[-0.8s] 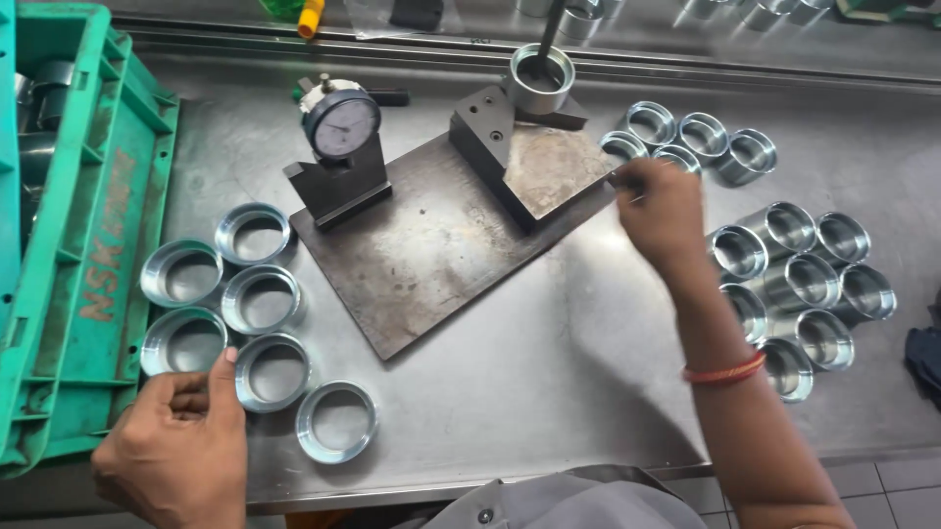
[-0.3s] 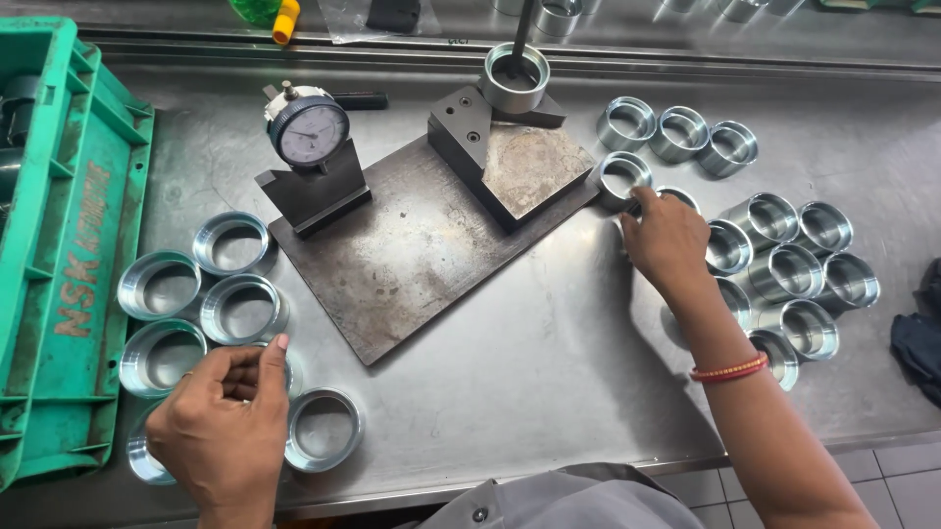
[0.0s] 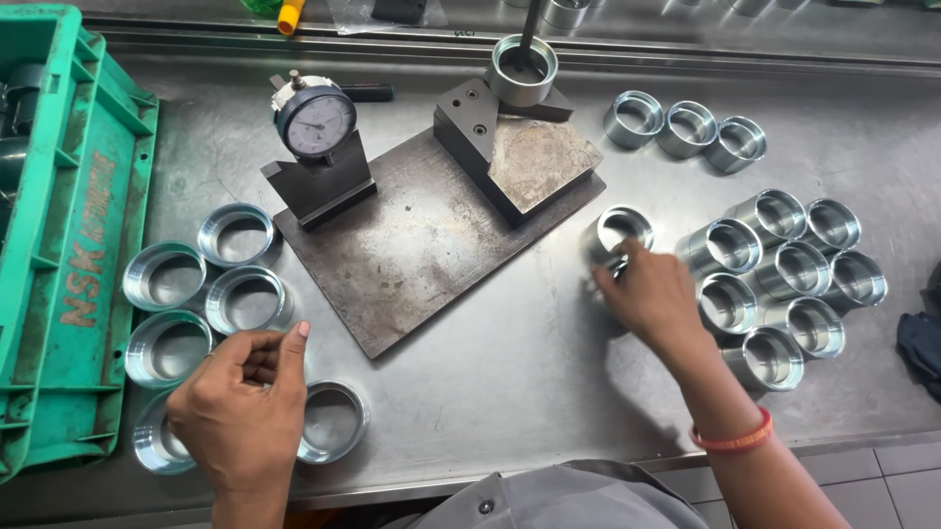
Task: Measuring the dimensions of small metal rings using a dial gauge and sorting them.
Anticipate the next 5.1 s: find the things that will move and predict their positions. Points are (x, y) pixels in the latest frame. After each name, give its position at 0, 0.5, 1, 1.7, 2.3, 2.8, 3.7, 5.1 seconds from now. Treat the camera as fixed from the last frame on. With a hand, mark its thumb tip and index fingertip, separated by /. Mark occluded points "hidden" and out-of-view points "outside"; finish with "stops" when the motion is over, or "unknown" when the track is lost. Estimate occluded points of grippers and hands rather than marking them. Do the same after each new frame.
shiny steel ring: (610, 276) (528, 334) (309, 261) (267, 205) (290, 192) (300, 188) (305, 183) (390, 413)
shiny steel ring: (620, 235) (594, 254) stops
left hand: (300, 328)/(280, 342) (393, 346)/(383, 302) (298, 283)/(288, 248) (279, 224)/(234, 182) (318, 198)/(204, 122) (330, 191)/(222, 116) (337, 184)/(231, 113) (341, 376)/(301, 305)
right hand: (594, 271)/(621, 249) (529, 355)/(525, 317) (352, 268)/(333, 228) (331, 203)/(326, 194) (341, 198)/(340, 195) (347, 199)/(346, 197) (352, 194)/(352, 188) (542, 282)/(563, 253)

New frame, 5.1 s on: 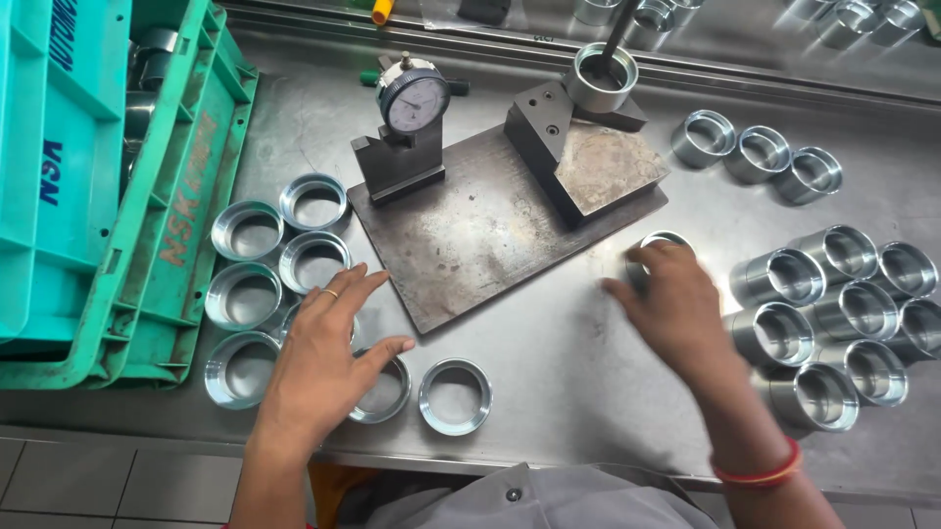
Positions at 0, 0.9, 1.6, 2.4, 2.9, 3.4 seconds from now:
shiny steel ring: (660, 257) (467, 264) (410, 222) (386, 165) (396, 161) (407, 156)
left hand: (411, 344)/(382, 274) (437, 298)/(427, 234) (402, 261)/(383, 231) (367, 199)/(349, 159) (384, 195)/(340, 117) (399, 186)/(346, 106)
right hand: (607, 283)/(630, 257) (486, 298)/(480, 263) (450, 217)/(435, 193) (418, 173)/(418, 167) (427, 169)/(423, 163) (432, 168)/(428, 171)

